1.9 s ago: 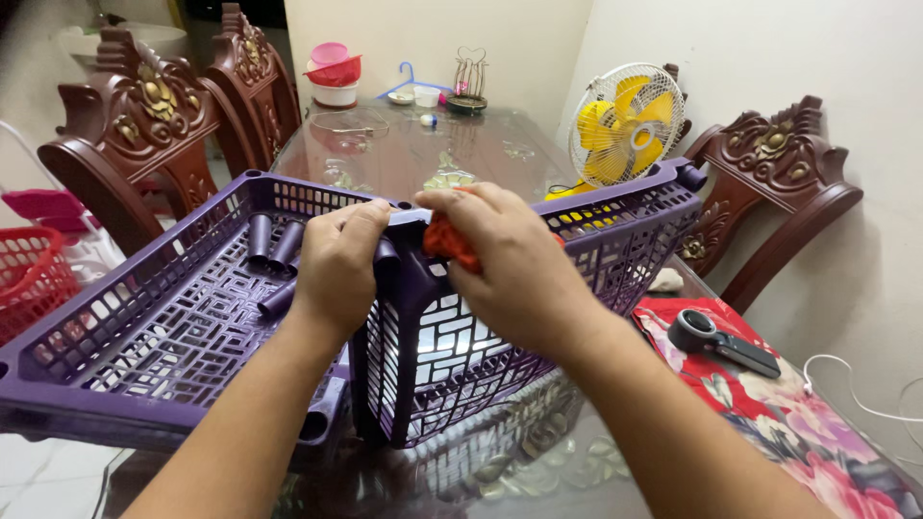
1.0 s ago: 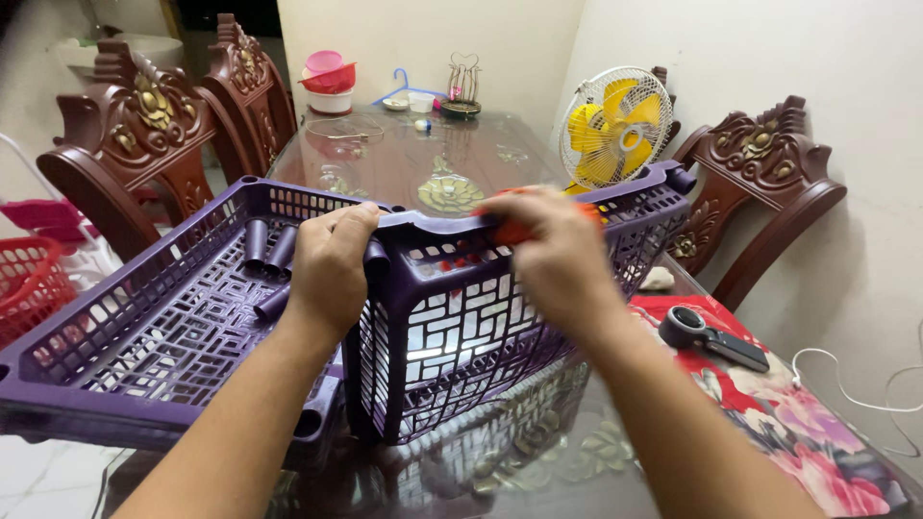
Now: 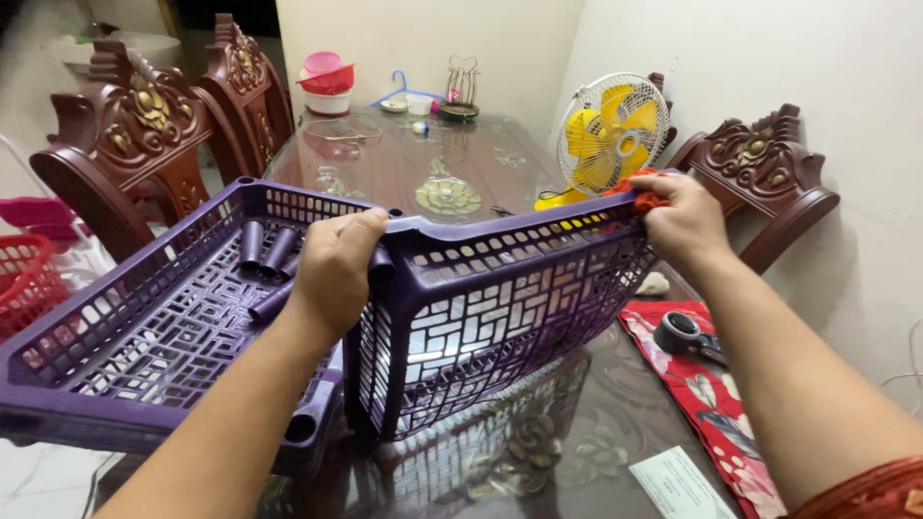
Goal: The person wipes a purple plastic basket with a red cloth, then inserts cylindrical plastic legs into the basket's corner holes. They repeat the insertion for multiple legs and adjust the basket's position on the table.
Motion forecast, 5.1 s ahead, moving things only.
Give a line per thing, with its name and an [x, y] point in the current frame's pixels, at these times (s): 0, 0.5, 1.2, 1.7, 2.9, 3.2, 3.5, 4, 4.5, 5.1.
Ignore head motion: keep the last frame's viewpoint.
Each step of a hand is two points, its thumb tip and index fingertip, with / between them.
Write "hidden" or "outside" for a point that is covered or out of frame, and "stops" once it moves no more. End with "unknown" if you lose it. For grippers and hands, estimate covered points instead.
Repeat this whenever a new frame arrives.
red cloth: [642, 192] [468, 225] [588, 180] [557, 203] [529, 212] [550, 205] [408, 223] [582, 192] [499, 216] [547, 207]
left hand: [374, 215]/[394, 250] [362, 203]/[374, 233] [377, 209]/[403, 231] [379, 212]/[390, 248] [375, 210]/[393, 241] [376, 211]/[392, 248] [374, 214]/[401, 232] [376, 210]/[398, 237] [383, 211]/[397, 242] [384, 212]/[395, 250]
right hand: [660, 213]/[637, 179] [473, 266]/[444, 212] [610, 193]/[590, 173] [583, 214]/[560, 198] [548, 213]/[517, 199] [565, 200]/[538, 198] [434, 241]/[408, 205] [608, 198]/[579, 181] [521, 219]/[493, 204] [571, 212]/[542, 189]

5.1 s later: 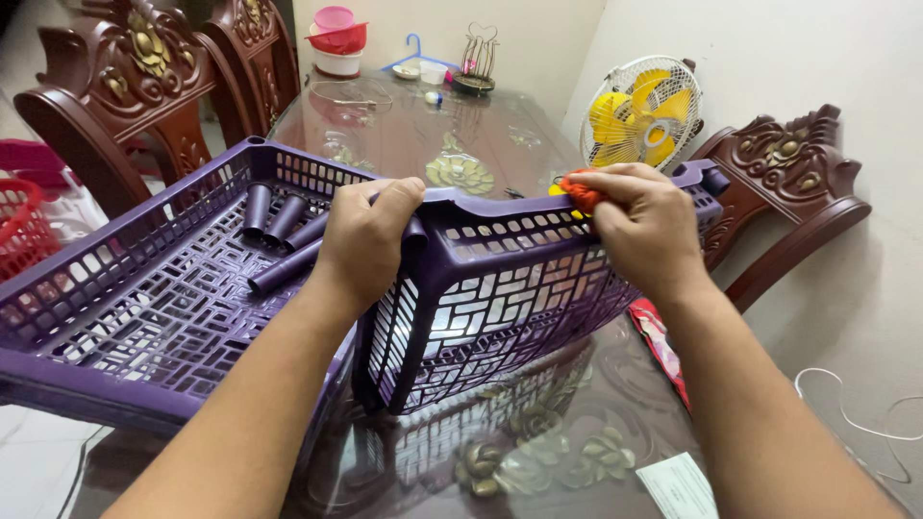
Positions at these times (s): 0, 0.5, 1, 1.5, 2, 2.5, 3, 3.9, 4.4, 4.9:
purple plastic basket: [512, 288] [514, 288] [518, 292] [515, 288] [496, 282] [487, 294] [528, 284] [491, 313] [505, 311] [497, 300]
red cloth: [581, 193] [594, 188] [460, 206] [616, 175] [482, 190] [468, 200] [530, 228] [582, 311] [426, 361] [438, 368]
stack of purple baskets: [190, 288] [190, 288] [190, 288] [190, 288] [190, 288] [190, 288] [190, 288] [190, 288] [190, 288] [215, 287]
left hand: [412, 182]/[419, 224] [418, 188]/[426, 221] [422, 191]/[429, 224] [409, 183]/[419, 220] [416, 180]/[424, 219] [436, 183]/[446, 201] [499, 209]/[497, 231] [597, 383]/[594, 341] [376, 297]/[358, 266] [357, 349]/[335, 327]
right hand: [607, 201]/[577, 174] [615, 194]/[593, 171] [480, 225]/[460, 186] [631, 185]/[611, 160] [503, 209]/[482, 177] [492, 225]/[462, 184] [554, 257]/[529, 222] [602, 318]/[575, 303] [441, 369]/[425, 355] [444, 439]/[433, 395]

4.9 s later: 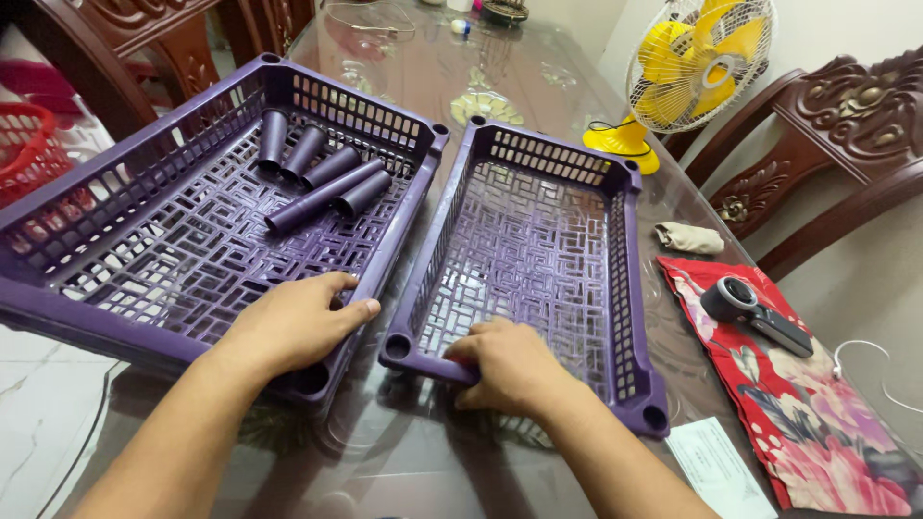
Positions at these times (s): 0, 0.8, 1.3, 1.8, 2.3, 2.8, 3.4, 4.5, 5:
purple plastic basket: [528, 262] [547, 257] [550, 243] [548, 244] [545, 242] [542, 233] [547, 225] [538, 219] [553, 235]
red cloth: [459, 332] [476, 342] [475, 339] [482, 338] [489, 341] [501, 345] [563, 284] [538, 396] [538, 396]
stack of purple baskets: [216, 231] [249, 214] stops
short purple plastic leg: [365, 192] [365, 192] [365, 192] [377, 179] [382, 216] [463, 219] [477, 321] [476, 304] [477, 319]
left hand: [373, 306]/[349, 281] [390, 269]/[360, 245] [379, 209]/[374, 176] [346, 201]/[345, 191] [387, 231]/[382, 226] [450, 261]/[446, 187] [478, 335]/[461, 291] [447, 307]/[425, 273] [456, 323]/[438, 291]
right hand: [462, 405]/[452, 359] [459, 380]/[473, 348] [454, 374]/[474, 345] [450, 376]/[481, 347] [459, 382]/[486, 347] [475, 382]/[496, 349] [530, 280]/[558, 286] [583, 343]/[583, 314] [621, 298]/[678, 275]

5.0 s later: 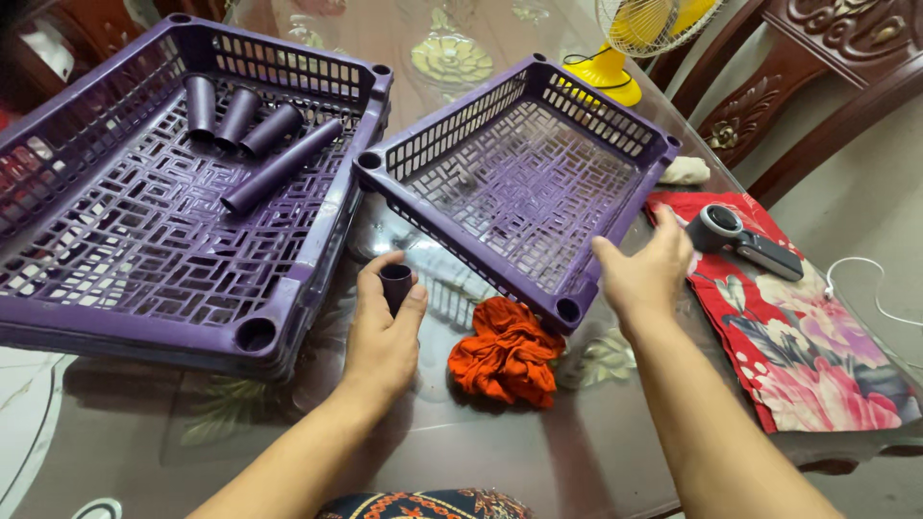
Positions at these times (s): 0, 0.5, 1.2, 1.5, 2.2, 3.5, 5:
purple plastic basket: [522, 185] [528, 183] [643, 97] [652, 111] [576, 162] [551, 192] [609, 186]
stack of purple baskets: [173, 195] [173, 195] [173, 195] [173, 195] [173, 195] [173, 195] [133, 220]
short purple plastic leg: [395, 288] [408, 292] [403, 289] [399, 286] [391, 294] [435, 310] [290, 376]
left hand: [420, 290]/[399, 259] [432, 296]/[412, 265] [428, 291]/[409, 262] [424, 288]/[399, 259] [417, 297]/[394, 268] [456, 289]/[460, 255] [262, 394]/[255, 310]
right hand: [597, 244]/[656, 213] [588, 240]/[571, 240] [603, 115]/[604, 120] [560, 130]/[589, 154] [504, 200]/[527, 220] [493, 210]/[486, 216] [582, 260]/[589, 247]

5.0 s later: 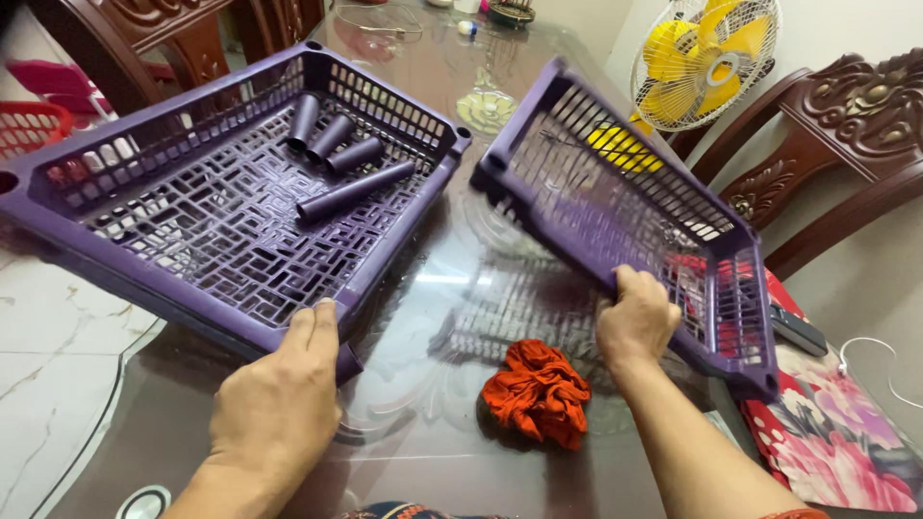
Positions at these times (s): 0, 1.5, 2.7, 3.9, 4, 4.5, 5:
purple plastic basket: [635, 231] [513, 270] [469, 284] [479, 285] [480, 285] [481, 275] [471, 276]
red cloth: [537, 394] [537, 394] [502, 418] [671, 426] stops
stack of purple baskets: [252, 205] [387, 115] [399, 118] stops
short purple plastic leg: [346, 363] [260, 160] [250, 327] [254, 355] [242, 357] [267, 354] [277, 371]
left hand: [319, 377]/[323, 300] [290, 183]/[271, 142] [294, 312]/[281, 288] [259, 281]/[288, 282] [223, 285]/[266, 278] [295, 350]/[265, 321] [306, 339]/[292, 318]
right hand: [606, 294]/[614, 283] [566, 360]/[553, 348] [496, 437]/[518, 395] [423, 398]/[408, 356] [421, 389]/[400, 342] [406, 341]/[369, 300] [390, 356]/[351, 315]

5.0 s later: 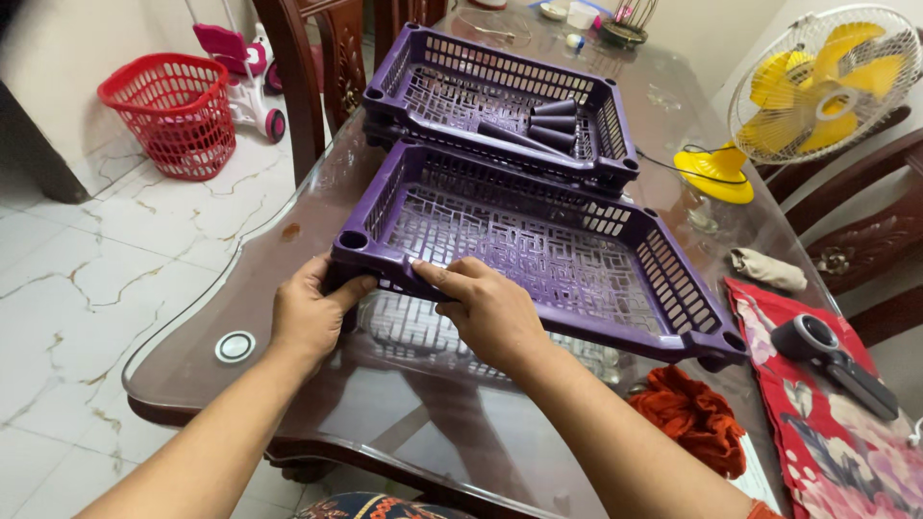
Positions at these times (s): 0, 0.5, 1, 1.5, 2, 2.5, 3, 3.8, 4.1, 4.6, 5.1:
left hand: [373, 280]/[365, 260] [373, 281]/[364, 258] [371, 323]/[338, 271] [365, 327]/[339, 295] [364, 324]/[340, 290] [364, 325]/[348, 290] [366, 327]/[353, 302] [372, 323]/[343, 298] [372, 319]/[347, 303] [370, 324]/[348, 299] [375, 297]/[349, 280]
right hand: [439, 310]/[415, 265] [441, 309]/[417, 266] [440, 316]/[422, 269] [380, 281]/[366, 217] [352, 278]/[336, 229] [356, 278]/[326, 256] [367, 285]/[339, 277] [358, 283]/[343, 248] [371, 298]/[345, 245] [361, 284]/[345, 253] [330, 280]/[334, 240]

